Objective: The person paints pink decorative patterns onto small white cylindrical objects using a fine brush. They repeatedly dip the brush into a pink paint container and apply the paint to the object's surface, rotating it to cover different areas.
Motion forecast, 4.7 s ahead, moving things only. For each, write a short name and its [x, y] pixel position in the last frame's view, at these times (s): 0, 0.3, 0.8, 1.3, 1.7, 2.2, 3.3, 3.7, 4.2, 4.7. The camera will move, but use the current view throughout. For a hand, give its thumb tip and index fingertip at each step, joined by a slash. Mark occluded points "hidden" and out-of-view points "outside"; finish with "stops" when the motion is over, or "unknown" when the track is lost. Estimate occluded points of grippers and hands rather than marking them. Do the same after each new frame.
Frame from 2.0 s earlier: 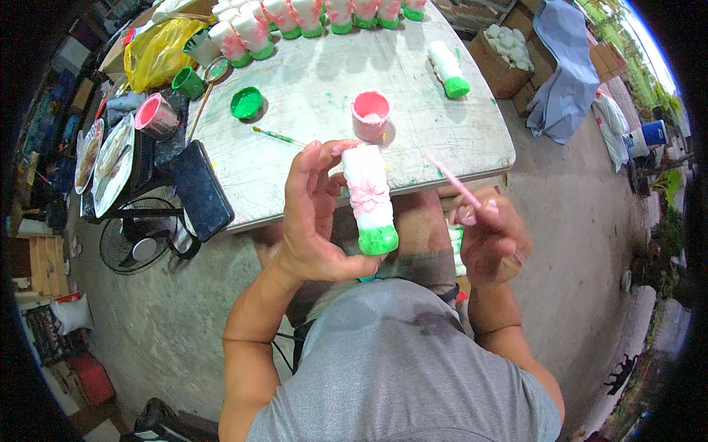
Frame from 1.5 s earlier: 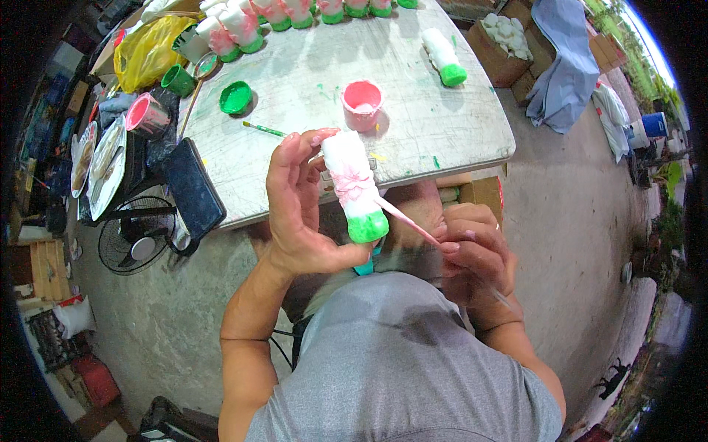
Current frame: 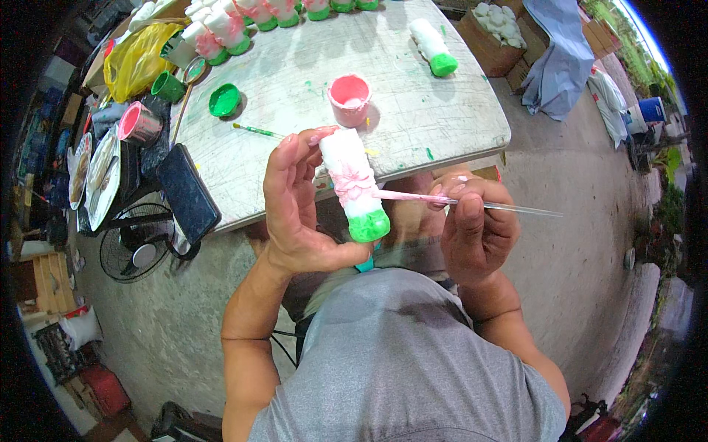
white candle with pink flower and green base: [354, 185] [353, 185] [357, 185] [351, 185] [352, 184] [352, 183] [372, 190] [362, 182] [352, 181] [354, 185]
pink-tipped paintbrush with clear handle: [462, 202] [462, 201] [467, 204] [458, 198] [461, 202] [461, 196] [408, 130] [461, 118] [450, 200] [438, 190]
left hand: [369, 232]/[295, 132] [372, 236]/[292, 133] [374, 238]/[293, 130] [370, 239]/[305, 122] [367, 229]/[324, 124] [369, 231]/[324, 127] [383, 249]/[322, 121] [373, 228]/[327, 116] [364, 221]/[314, 107] [367, 225]/[318, 110]
right hand: [466, 200]/[455, 193] [463, 198]/[452, 194] [464, 202]/[453, 197] [481, 194]/[462, 191] [466, 202]/[449, 195] [468, 196]/[450, 190] [389, 245]/[387, 131] [428, 224]/[443, 125] [465, 200]/[452, 189] [450, 185]/[436, 185]

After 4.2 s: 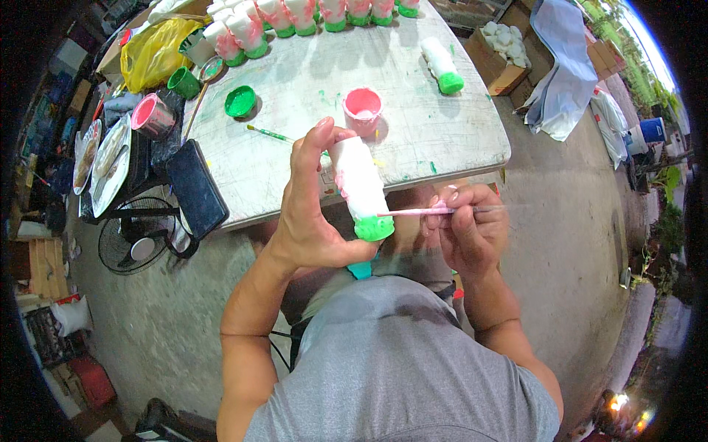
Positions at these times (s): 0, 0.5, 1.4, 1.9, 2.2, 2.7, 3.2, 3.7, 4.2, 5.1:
pink-tipped paintbrush with clear handle: [451, 210] [441, 201] [471, 210] [472, 206] [473, 205] [472, 202] [467, 200] [472, 216] [464, 222] [467, 221]
left hand: [369, 227]/[332, 115] [371, 231]/[335, 118] [373, 236]/[337, 122] [367, 232]/[332, 125] [368, 232]/[329, 129] [372, 239]/[318, 126] [371, 242]/[319, 132] [371, 231]/[331, 132] [369, 230]/[327, 130] [372, 230]/[327, 125]
right hand: [466, 211]/[454, 201] [452, 197]/[438, 197] [462, 199]/[458, 202] [459, 192]/[456, 197] [465, 189]/[459, 196] [469, 191]/[465, 194] [451, 189]/[452, 195] [453, 206]/[463, 205] [438, 208]/[454, 206] [447, 206]/[454, 209]

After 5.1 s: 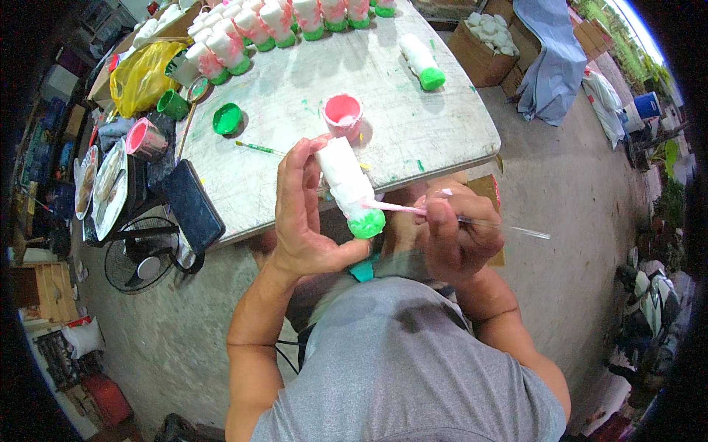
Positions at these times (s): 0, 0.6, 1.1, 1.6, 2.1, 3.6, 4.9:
white candle with pink flower and green base: [350, 188] [348, 194] [345, 193] [292, 173] [323, 177] [332, 183] [351, 193]
pink-tipped paintbrush with clear handle: [454, 218] [455, 204] [451, 213] [377, 97] [410, 91] [439, 225] [448, 167]
left hand: [363, 234]/[306, 136] [361, 238]/[319, 145] [363, 241]/[308, 143] [266, 216]/[273, 131] [339, 229]/[280, 121] [359, 221]/[275, 132] [364, 236]/[308, 144]
right hand: [433, 204]/[440, 207] [448, 200]/[451, 195] [434, 202]/[445, 202] [344, 99]/[358, 91] [385, 101]/[388, 96] [416, 215]/[432, 213] [440, 161]/[441, 163]

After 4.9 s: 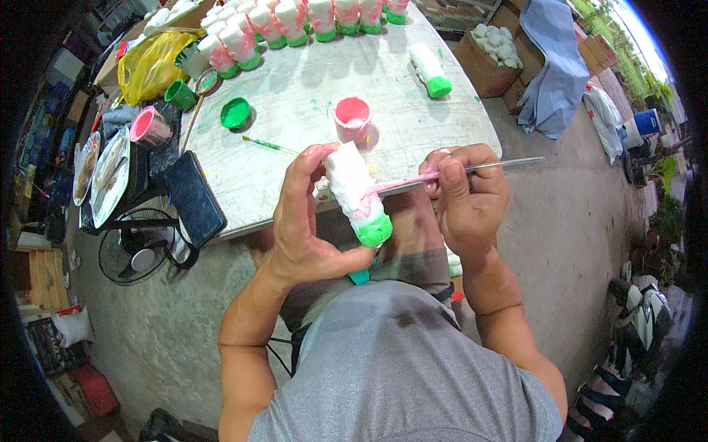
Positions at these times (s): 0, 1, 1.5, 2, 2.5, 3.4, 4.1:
white candle with pink flower and green base: [357, 193] [359, 195] [353, 198] [355, 200] [357, 198] [371, 208] [366, 202]
pink-tipped paintbrush with clear handle: [454, 172] [458, 172] [448, 246] [460, 198] [455, 220] [471, 234] hidden
left hand: [366, 236]/[319, 142] [368, 240]/[329, 146] [369, 228]/[333, 152] [369, 226]/[334, 151] [370, 228]/[336, 150] [371, 240]/[362, 160] [370, 238]/[344, 152]
right hand: [446, 166]/[447, 168] [459, 164]/[455, 168] [416, 229]/[434, 231] [432, 182]/[443, 187] [434, 202]/[442, 205] [442, 217]/[450, 220] [540, 222]/[516, 186]

